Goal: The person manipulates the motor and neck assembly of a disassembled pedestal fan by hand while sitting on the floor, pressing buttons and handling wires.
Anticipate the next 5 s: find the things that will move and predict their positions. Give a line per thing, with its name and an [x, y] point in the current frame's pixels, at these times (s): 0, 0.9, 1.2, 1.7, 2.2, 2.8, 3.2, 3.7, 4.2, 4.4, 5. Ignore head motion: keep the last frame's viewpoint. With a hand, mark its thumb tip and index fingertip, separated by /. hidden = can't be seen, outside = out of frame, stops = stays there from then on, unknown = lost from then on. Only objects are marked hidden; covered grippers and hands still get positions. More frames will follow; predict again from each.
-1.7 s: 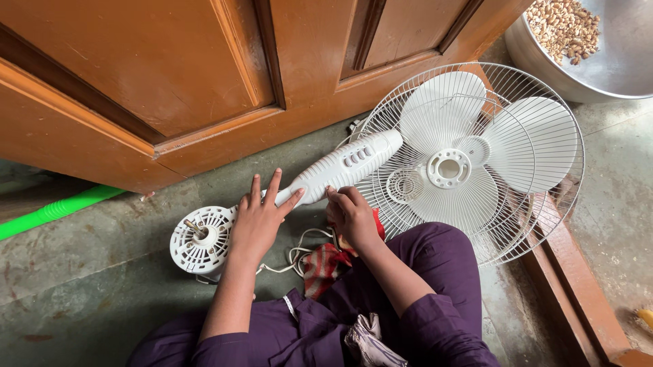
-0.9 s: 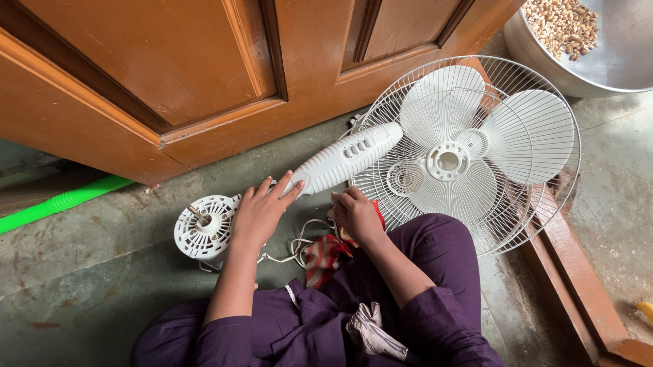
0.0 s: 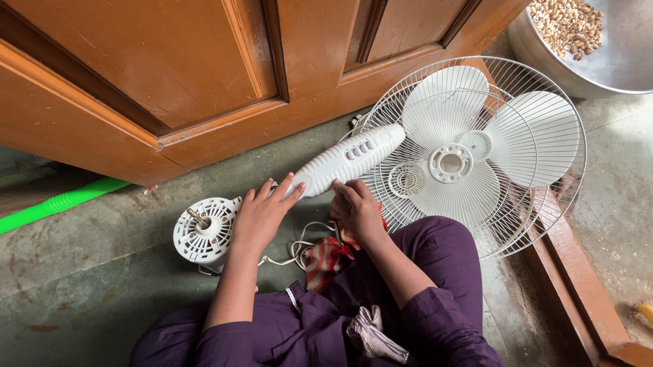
left hand: [277, 205]/[303, 184] [275, 205]/[301, 184] [277, 206]/[302, 184] [281, 210]/[306, 188] [278, 214]/[304, 192] [271, 210]/[289, 183] stops
right hand: [337, 195]/[336, 184] [345, 199]/[344, 188] [338, 181]/[336, 168] [342, 188]/[343, 177] [340, 195]/[343, 186] [328, 184]/[327, 170] [329, 182]/[329, 174] [335, 192]/[331, 180] [339, 173]/[333, 157] [334, 174]/[330, 155] [334, 180]/[336, 175]

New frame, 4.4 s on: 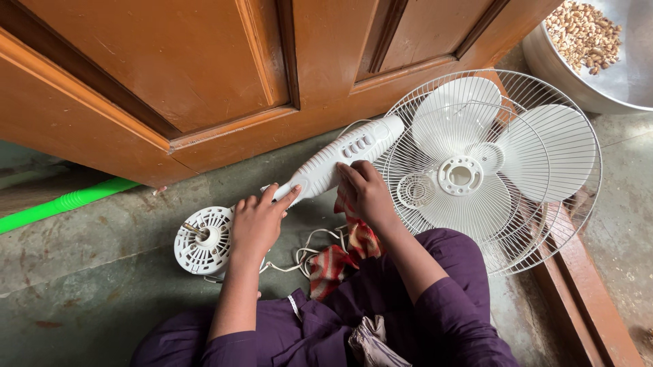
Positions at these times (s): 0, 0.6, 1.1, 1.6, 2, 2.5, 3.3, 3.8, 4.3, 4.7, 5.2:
right hand: [343, 182]/[340, 163] [343, 188]/[345, 183] [350, 196]/[348, 187] [350, 180]/[349, 166] [350, 187]/[351, 179] [350, 191]/[352, 187] [361, 184]/[363, 174] [354, 184]/[357, 180] [354, 195]/[351, 187] [366, 186]/[370, 179] [363, 185]/[362, 174]

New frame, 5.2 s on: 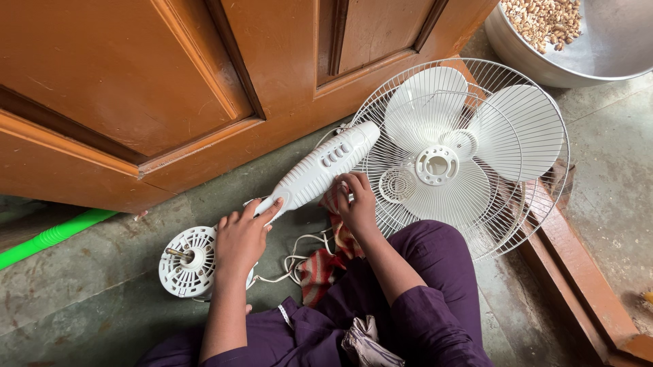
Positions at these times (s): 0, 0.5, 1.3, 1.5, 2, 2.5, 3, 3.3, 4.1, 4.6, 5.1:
white fan motor and neck assembly: [281, 197] [281, 197] [284, 201] [284, 201] [285, 202] [276, 196] [269, 194] [269, 193] [265, 193] [268, 198] [276, 202]
red and cream patterned cloth: [336, 249] [335, 252] [336, 249] [337, 249] [337, 248] [344, 241] [342, 236] [339, 239] [337, 243] stops
left hand: [266, 227]/[281, 203] [266, 227]/[281, 204] [270, 229]/[285, 206] [270, 228]/[286, 205] [269, 229]/[285, 206] [260, 225]/[275, 202] [251, 224]/[266, 199] [252, 222]/[267, 198] [247, 219]/[263, 197] [250, 226]/[267, 203] [261, 230]/[276, 208]
right hand: [342, 187]/[339, 177] [340, 189]/[339, 186] [346, 180]/[345, 175] [347, 183]/[346, 179] [346, 186]/[347, 184] [350, 190]/[349, 180] [342, 168]/[339, 160] [332, 180]/[328, 170] [331, 176]/[329, 165] [333, 184]/[333, 176] [354, 174]/[354, 167]

